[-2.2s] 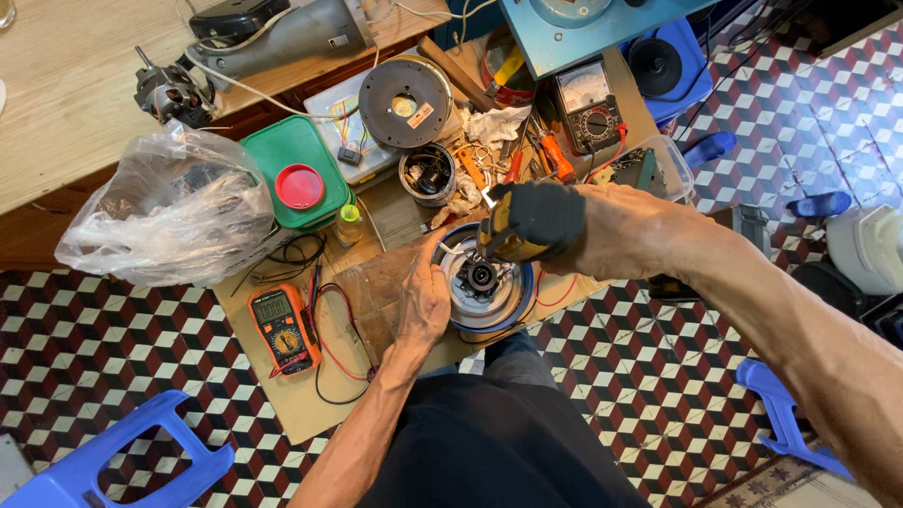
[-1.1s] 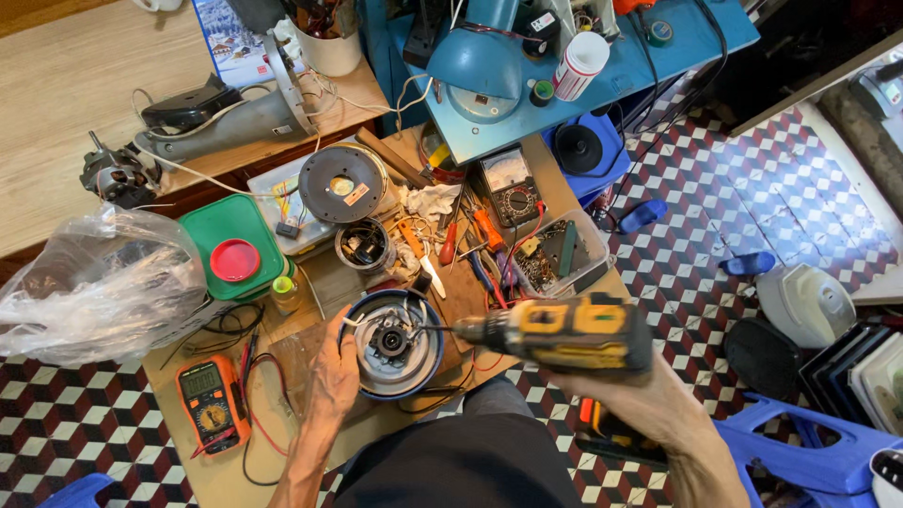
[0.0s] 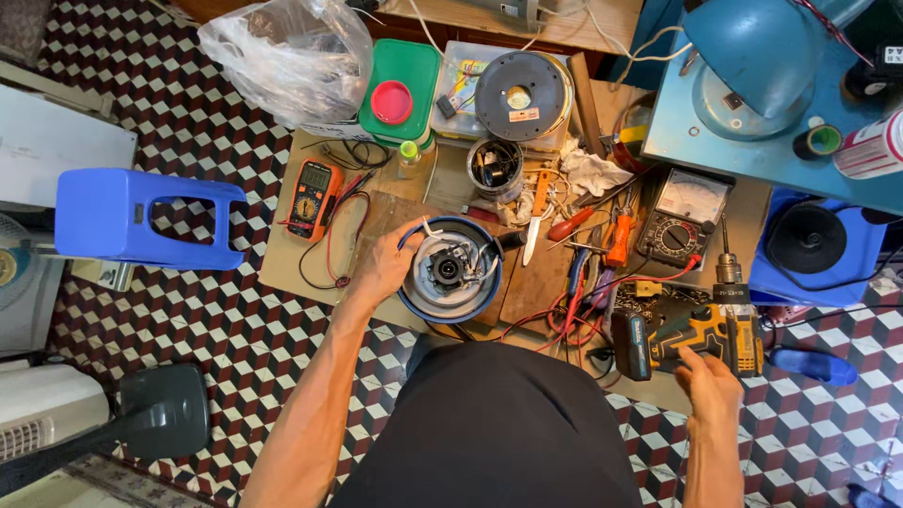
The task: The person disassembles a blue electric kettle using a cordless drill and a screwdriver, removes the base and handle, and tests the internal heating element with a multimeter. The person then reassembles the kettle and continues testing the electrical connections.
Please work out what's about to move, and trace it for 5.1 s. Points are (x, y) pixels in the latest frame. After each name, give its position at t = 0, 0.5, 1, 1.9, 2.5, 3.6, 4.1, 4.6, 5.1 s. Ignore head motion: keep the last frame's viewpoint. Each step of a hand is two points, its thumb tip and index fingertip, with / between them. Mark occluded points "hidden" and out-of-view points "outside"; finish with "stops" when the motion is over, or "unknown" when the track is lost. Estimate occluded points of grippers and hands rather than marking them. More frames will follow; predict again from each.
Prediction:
blue electric kettle: (450, 270) (457, 276) (465, 285) (454, 272) (447, 275) (466, 243) (465, 240) (457, 243) (467, 247)
left hand: (421, 234)/(425, 220) (426, 241)/(432, 223) (420, 246)/(422, 226) (396, 217)/(397, 221) (457, 236)/(405, 203) (456, 239)/(426, 207) (456, 238)/(431, 210) (472, 271)/(438, 237) (494, 294)/(483, 262)
right hand: (688, 341)/(701, 343) (499, 306)/(498, 265) (549, 279)/(549, 263) (515, 276)/(521, 263) (500, 303)/(509, 289) (517, 297)/(518, 278) (511, 296)/(516, 271) (511, 295)/(516, 274) (521, 292)/(527, 270)

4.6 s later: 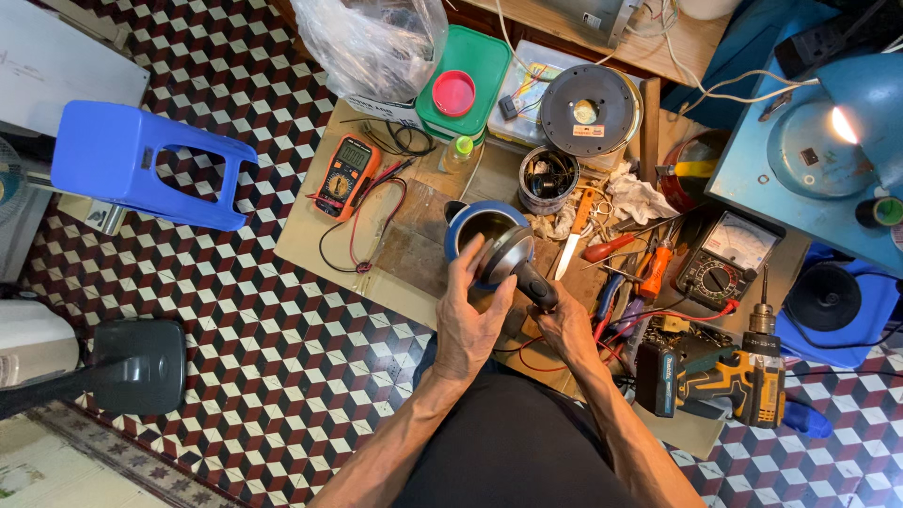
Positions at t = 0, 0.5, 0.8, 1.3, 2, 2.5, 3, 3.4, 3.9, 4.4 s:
blue electric kettle: (490, 247) (502, 254) (523, 274) (527, 274) (529, 275) (514, 300) (512, 294) (494, 295) stops
left hand: (513, 282)/(482, 241) (532, 309)/(528, 276) (574, 368)/(587, 342) (547, 333)/(550, 297) (527, 238)/(510, 189) (551, 253)/(542, 229) (554, 252)/(533, 215) (508, 226)/(505, 250) (514, 238)/(493, 210) (510, 262)/(483, 221)
right hand: (529, 306)/(537, 286) (543, 306)/(552, 285) (580, 341)/(587, 325) (579, 342)/(582, 332) (588, 311)/(583, 305) (586, 334)/(575, 321) (578, 321)/(562, 309) (567, 306)/(557, 297) (576, 293)/(568, 282) (579, 294)/(571, 278)

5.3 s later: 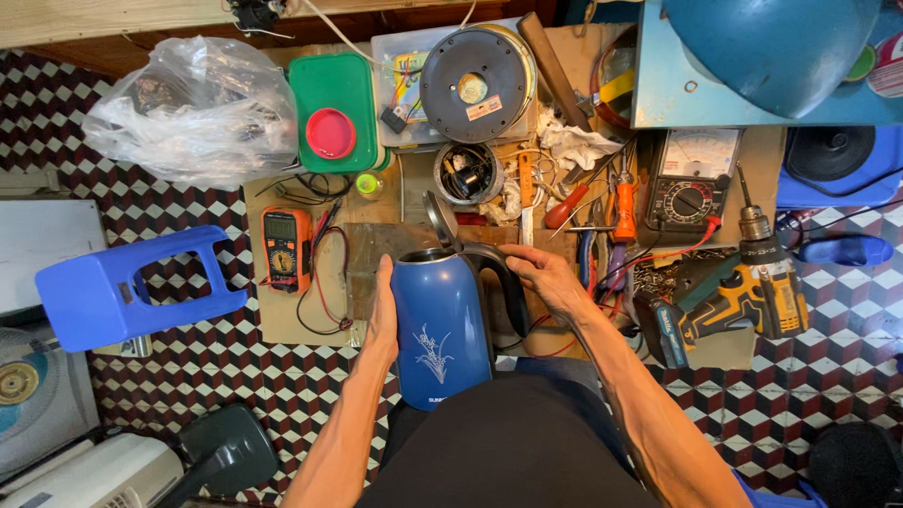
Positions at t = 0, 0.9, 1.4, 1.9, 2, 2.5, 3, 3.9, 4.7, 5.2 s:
blue electric kettle: (442, 325) (426, 301) (424, 294) (423, 294) (423, 294) (422, 295) (427, 303) (433, 292) (427, 286) (427, 286)
knife with orange handle: (526, 202) (526, 202) (526, 202) (526, 202) (526, 202) (526, 202) (526, 202) (647, 363) (515, 317) (513, 320)
left hand: (380, 258)/(424, 270) (389, 259)/(366, 243) (494, 275)/(494, 270) (499, 293)/(499, 282) (500, 299)/(504, 277) (500, 300)/(498, 284) (507, 297)/(495, 275) (508, 291)/(503, 259) (507, 284)/(500, 260) (510, 271)/(503, 270)
right hand: (509, 263)/(501, 252) (500, 302)/(506, 270) (498, 308)/(501, 277) (500, 311)/(507, 277) (499, 312)/(506, 281) (492, 313)/(498, 289) (532, 229)/(542, 223) (672, 329)/(648, 324) (521, 329)/(519, 312) (520, 329)/(519, 315)

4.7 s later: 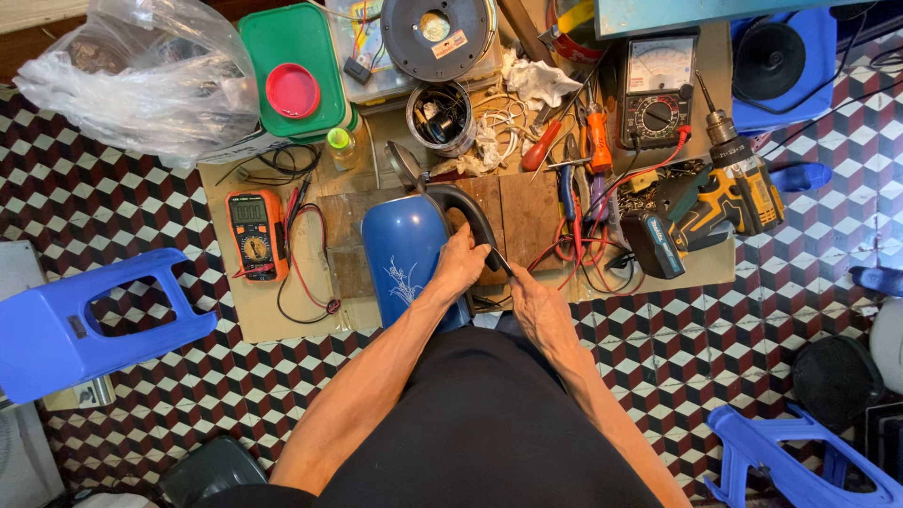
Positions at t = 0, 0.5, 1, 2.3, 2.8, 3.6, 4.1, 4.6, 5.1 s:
blue electric kettle: (412, 258) (413, 258) (413, 255) (444, 219) (477, 213) (488, 229) (476, 236) stops
knife with orange handle: (508, 268) (507, 272) (503, 265) (464, 304) (429, 255) (469, 307) (494, 342) stops
left hand: (493, 242)/(481, 221) (494, 227)/(486, 231) (496, 224)/(486, 225) (331, 208)/(361, 214) (357, 209)/(385, 210) (377, 230)/(414, 249) (367, 228)/(403, 246) (363, 231)/(400, 249) (367, 238)/(405, 255)
right hand: (514, 283)/(509, 269) (513, 284)/(509, 273) (513, 289)/(512, 272) (448, 270)/(435, 252) (436, 272)/(421, 240) (471, 319)/(465, 310) (464, 327)/(462, 317) (454, 324)/(463, 329) (471, 336)/(469, 330)

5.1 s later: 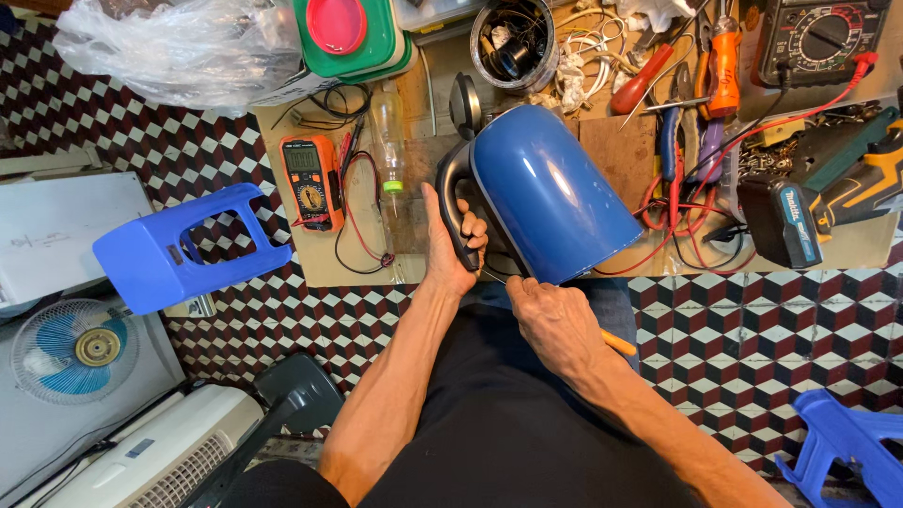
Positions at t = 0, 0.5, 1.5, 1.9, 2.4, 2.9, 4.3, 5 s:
knife with orange handle: (556, 310) (563, 307) (561, 296) (556, 301) (565, 307) (582, 287) (588, 285) (535, 294)
left hand: (421, 189)/(461, 209) (426, 188)/(467, 209) (468, 233)/(464, 259) (472, 235)/(474, 255) (479, 239)/(479, 252) (480, 238)/(486, 255) (488, 236)/(493, 266) (491, 244)/(493, 268)
right hand: (526, 304)/(525, 298) (531, 301)/(530, 293) (522, 293)/(521, 283) (515, 288)/(517, 284) (527, 291)/(530, 289) (538, 285)/(531, 275) (535, 282)/(547, 282) (523, 287)/(531, 301)

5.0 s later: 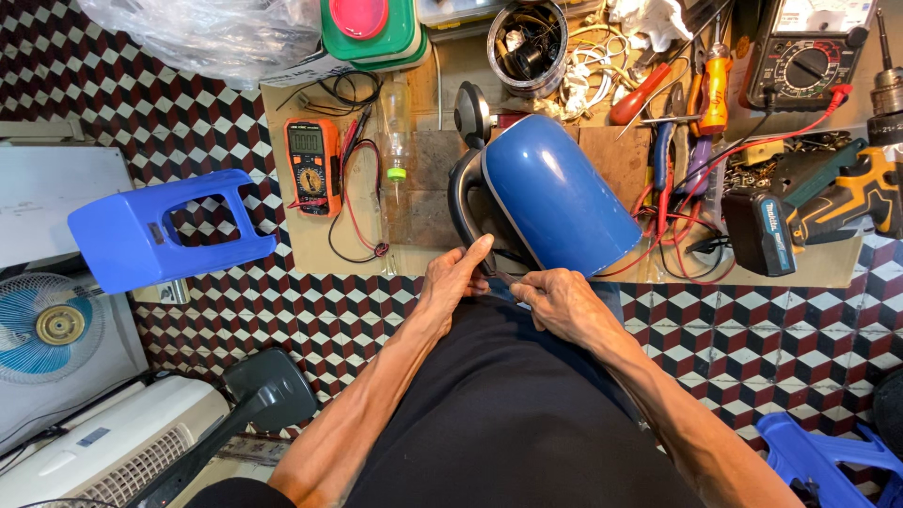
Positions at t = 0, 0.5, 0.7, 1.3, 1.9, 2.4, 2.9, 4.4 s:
blue electric kettle: (550, 196) (554, 199) (555, 198) (558, 198) (559, 195) (562, 195) (570, 194) (575, 189)
knife with orange handle: (525, 292) (570, 318) (531, 287) (521, 286) (528, 286) (533, 284) (598, 317) (599, 267)
left hand: (485, 241)/(484, 266) (489, 242)/(490, 266) (493, 243)/(493, 268) (500, 242)/(498, 270) (502, 242)/(500, 268) (507, 246)/(502, 274) (522, 244)/(513, 273) (538, 253)/(531, 262)
right hand: (514, 284)/(520, 299) (522, 290)/(532, 292) (527, 292)/(525, 276) (528, 301)/(531, 298) (526, 285)/(522, 300) (528, 281)/(532, 304) (549, 288)/(553, 287) (528, 238)/(544, 247)

